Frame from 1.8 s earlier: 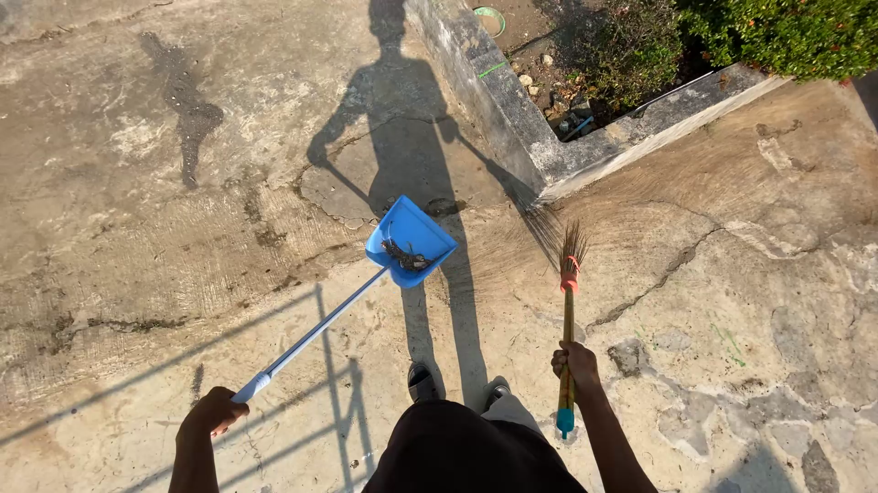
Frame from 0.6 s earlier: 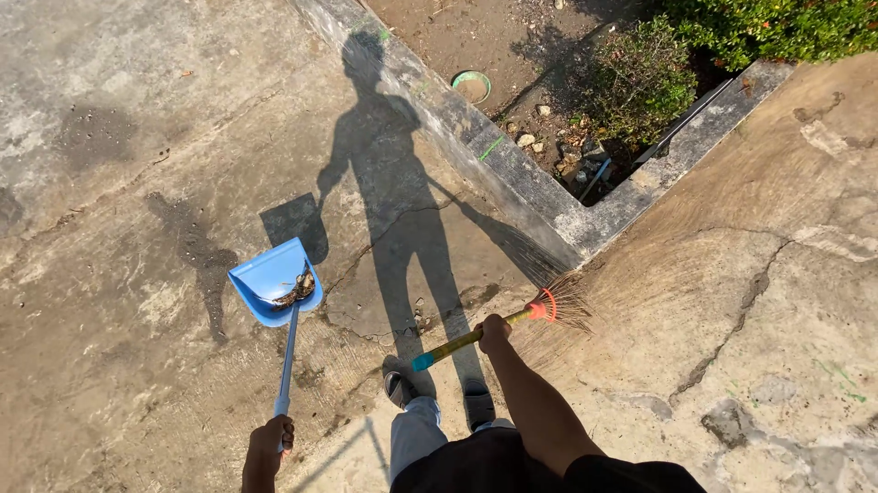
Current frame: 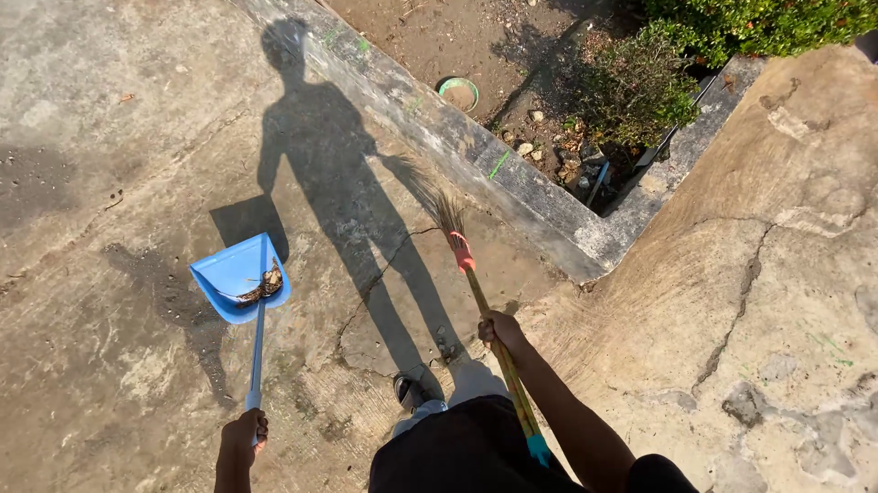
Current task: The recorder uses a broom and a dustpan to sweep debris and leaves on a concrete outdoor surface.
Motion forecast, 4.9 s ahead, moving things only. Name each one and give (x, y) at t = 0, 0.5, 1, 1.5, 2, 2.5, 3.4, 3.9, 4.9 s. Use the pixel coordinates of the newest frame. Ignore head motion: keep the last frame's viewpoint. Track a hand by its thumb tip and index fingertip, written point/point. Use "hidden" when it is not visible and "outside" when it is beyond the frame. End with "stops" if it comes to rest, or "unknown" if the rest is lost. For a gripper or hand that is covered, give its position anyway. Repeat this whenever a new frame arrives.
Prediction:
blue long-handled dustpan: (244, 283) (238, 183) (141, 134) (15, 179) outside outside outside outside outside
stick broom with yellow handle and red collar: (476, 288) (520, 293) (325, 154) (196, 128) (118, 69) (48, 6) outside outside outside
left hand: (265, 409)/(264, 415) (236, 288)/(238, 293) (178, 250)/(179, 252) (86, 246)/(89, 249) (2, 193)/(8, 196) outside outside outside outside
right hand: (483, 312)/(488, 319) (502, 294)/(506, 298) (327, 179)/(331, 181) (211, 132)/(217, 134) (139, 76)/(147, 76) outside/(68, 2) outside outside outside

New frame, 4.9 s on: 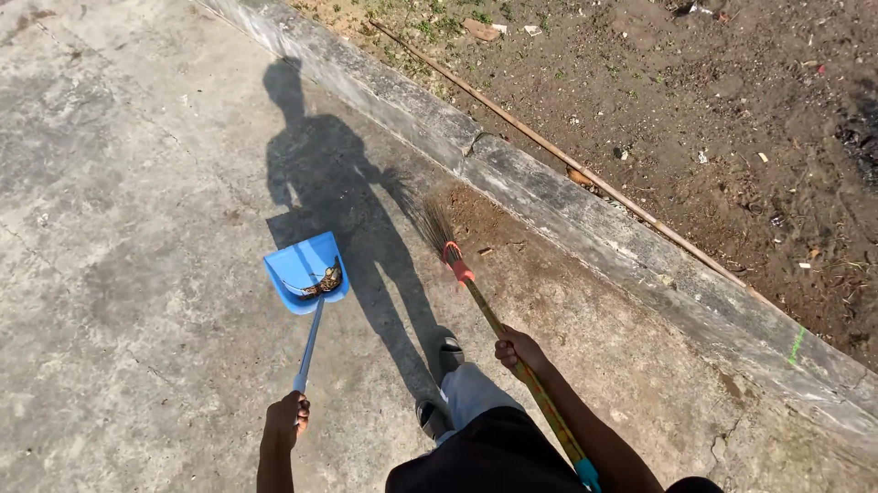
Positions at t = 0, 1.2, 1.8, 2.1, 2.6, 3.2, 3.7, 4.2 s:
blue long-handled dustpan: (309, 277) (315, 153) (328, 155) (323, 153) (328, 150) (339, 157) (322, 140) (339, 140)
stick broom with yellow handle and red collar: (487, 312) (452, 240) (392, 171) (440, 226) (468, 284) (389, 233) (440, 241) (386, 225)
left hand: (304, 391)/(305, 397) (237, 206)/(231, 211) (228, 178)/(226, 187) (239, 174)/(239, 171) (270, 135)/(274, 134) (314, 123)/(314, 118) (300, 108)/(302, 103) (318, 114)/(319, 106)
right hand: (500, 335)/(497, 330) (459, 265)/(457, 271) (403, 188)/(400, 187) (447, 245)/(441, 243) (462, 314)/(461, 310) (384, 262)/(392, 263) (416, 283)/(443, 280) (374, 251)/(378, 257)

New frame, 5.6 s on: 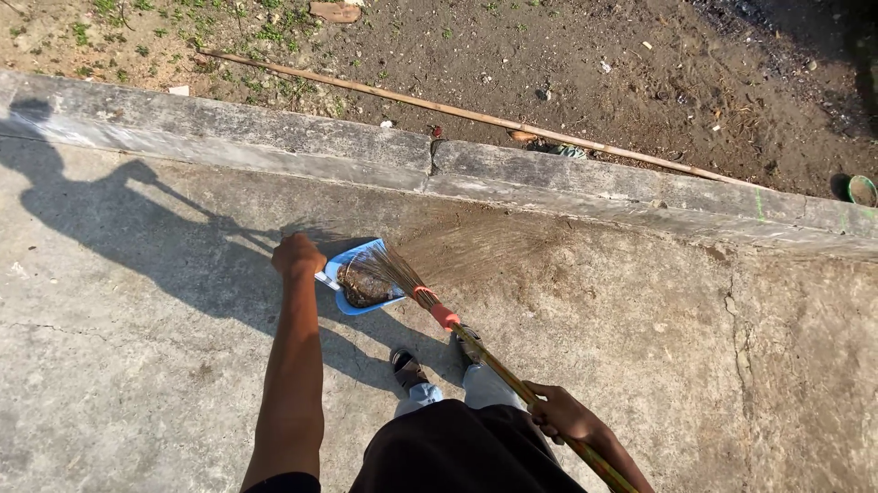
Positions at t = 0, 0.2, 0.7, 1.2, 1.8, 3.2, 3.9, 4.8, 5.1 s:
blue long-handled dustpan: (361, 279) (364, 277) (368, 282) (368, 277) (366, 282) (357, 285) (345, 294) (332, 292) (337, 274)
stick broom with yellow handle and red collar: (476, 348) (550, 331) (521, 357) (577, 336) (485, 321) (458, 335) (491, 333) (519, 308) (538, 310)
left hand: (316, 263)/(307, 255) (312, 265)/(304, 258) (302, 274)/(296, 268) (302, 266)/(294, 260) (300, 274)/(292, 268) (296, 287)/(290, 279) (293, 283)/(291, 275) (196, 365)/(191, 366) (197, 470)/(176, 476)
right hand: (536, 411)/(517, 386) (572, 383)/(568, 375) (526, 385)/(526, 390) (590, 390)/(586, 374) (495, 364)/(493, 345) (484, 367)/(480, 353) (499, 358)/(499, 365) (545, 368)/(547, 341) (561, 358)/(560, 337)

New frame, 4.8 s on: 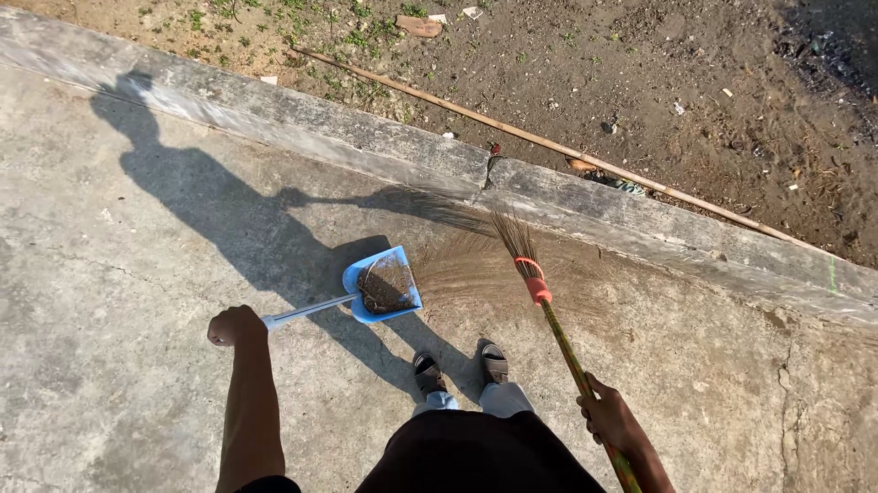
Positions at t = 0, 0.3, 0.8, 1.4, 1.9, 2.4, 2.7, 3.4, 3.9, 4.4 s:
blue long-handled dustpan: (379, 288) (386, 271) (375, 291) (358, 307) (352, 295) (359, 308) (358, 300) (352, 301) stops
stick broom with yellow handle and red collar: (560, 336) (578, 341) (553, 327) (489, 335) (457, 355) (571, 357) (442, 370) (536, 332) (459, 362) (448, 357)
left hand: (250, 332)/(245, 331) (233, 428)/(214, 430) (222, 393)/(209, 385) (304, 293)/(298, 281) (298, 279)/(288, 267) (292, 275)/(289, 269) (294, 280)/(285, 272) (289, 279)/(285, 273) (281, 276)/(277, 268) (293, 277)/(288, 268)
right hand: (579, 400)/(584, 374) (596, 394)/(598, 373) (570, 370)/(567, 353) (497, 369)/(500, 369) (502, 406)/(488, 384) (565, 380)/(568, 388) (467, 407)/(466, 412) (533, 369)/(540, 363) (507, 418)/(490, 394) (472, 394)/(466, 379)

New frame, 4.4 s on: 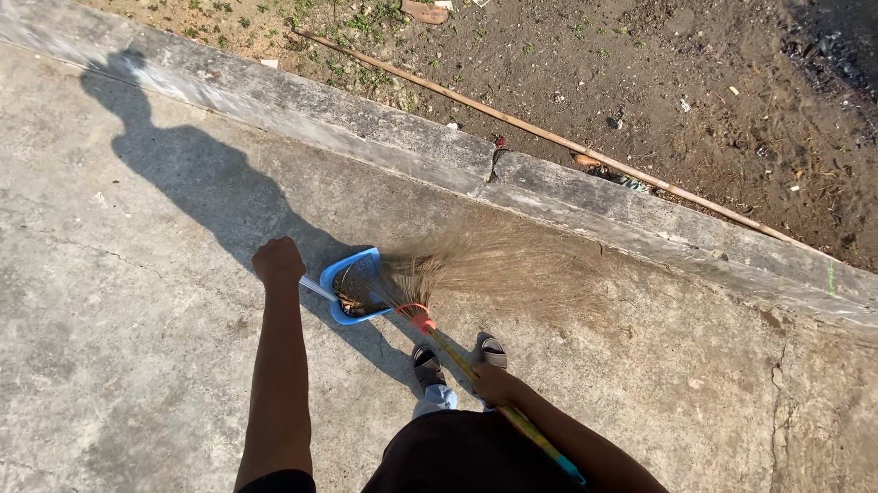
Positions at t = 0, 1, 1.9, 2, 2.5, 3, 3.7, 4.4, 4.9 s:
blue long-handled dustpan: (353, 288) (350, 295) (248, 231) (206, 229) (171, 308) (212, 332) (170, 409) outside outside
stick broom with yellow handle and red collar: (450, 351) (442, 364) (466, 311) (446, 329) (465, 309) (452, 341) (477, 341) (283, 489) outside
left hand: (295, 266)/(289, 257) (287, 280)/(279, 272) (304, 433)/(299, 447) (290, 418)/(286, 432) (286, 416)/(288, 424) (312, 432)/(312, 443) (328, 485)/outside outside outside
right hand: (473, 388)/(467, 373) (476, 401)/(468, 400) (504, 347)/(499, 344) (485, 363)/(477, 360) (479, 324)/(483, 332) (491, 364)/(480, 350) (528, 384)/(518, 355) (327, 487)/(326, 486) outside

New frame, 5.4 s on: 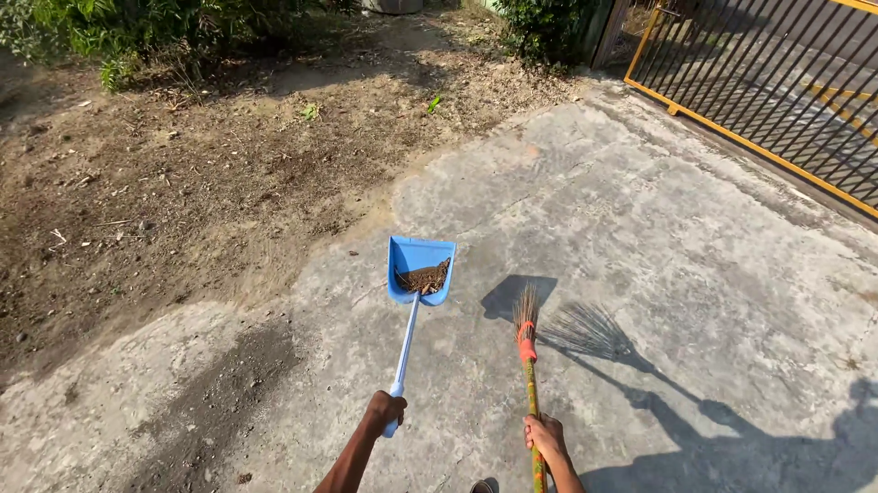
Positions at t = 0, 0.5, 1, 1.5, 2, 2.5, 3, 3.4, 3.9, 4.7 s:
blue long-handled dustpan: (420, 275) (384, 213) (375, 157) (389, 81) (389, 56) (397, 21) outside outside outside outside
stick broom with yellow handle and red collar: (532, 386) (485, 269) (461, 183) (449, 122) (437, 85) (442, 45) (421, 14) outside outside outside
left hand: (405, 398)/(402, 408) (405, 298)/(404, 307) (393, 219)/(393, 223) (396, 144)/(395, 150) (394, 96)/(393, 100) (394, 60)/(393, 64) (393, 27)/(393, 32) (391, 4)/(392, 8) outside outside
right hand: (524, 414)/(525, 422) (486, 290)/(488, 293) (463, 201)/(466, 202) (448, 135)/(451, 137) (437, 92)/(438, 94) (439, 54)/(439, 56) (418, 19)/(420, 22) outside outside outside

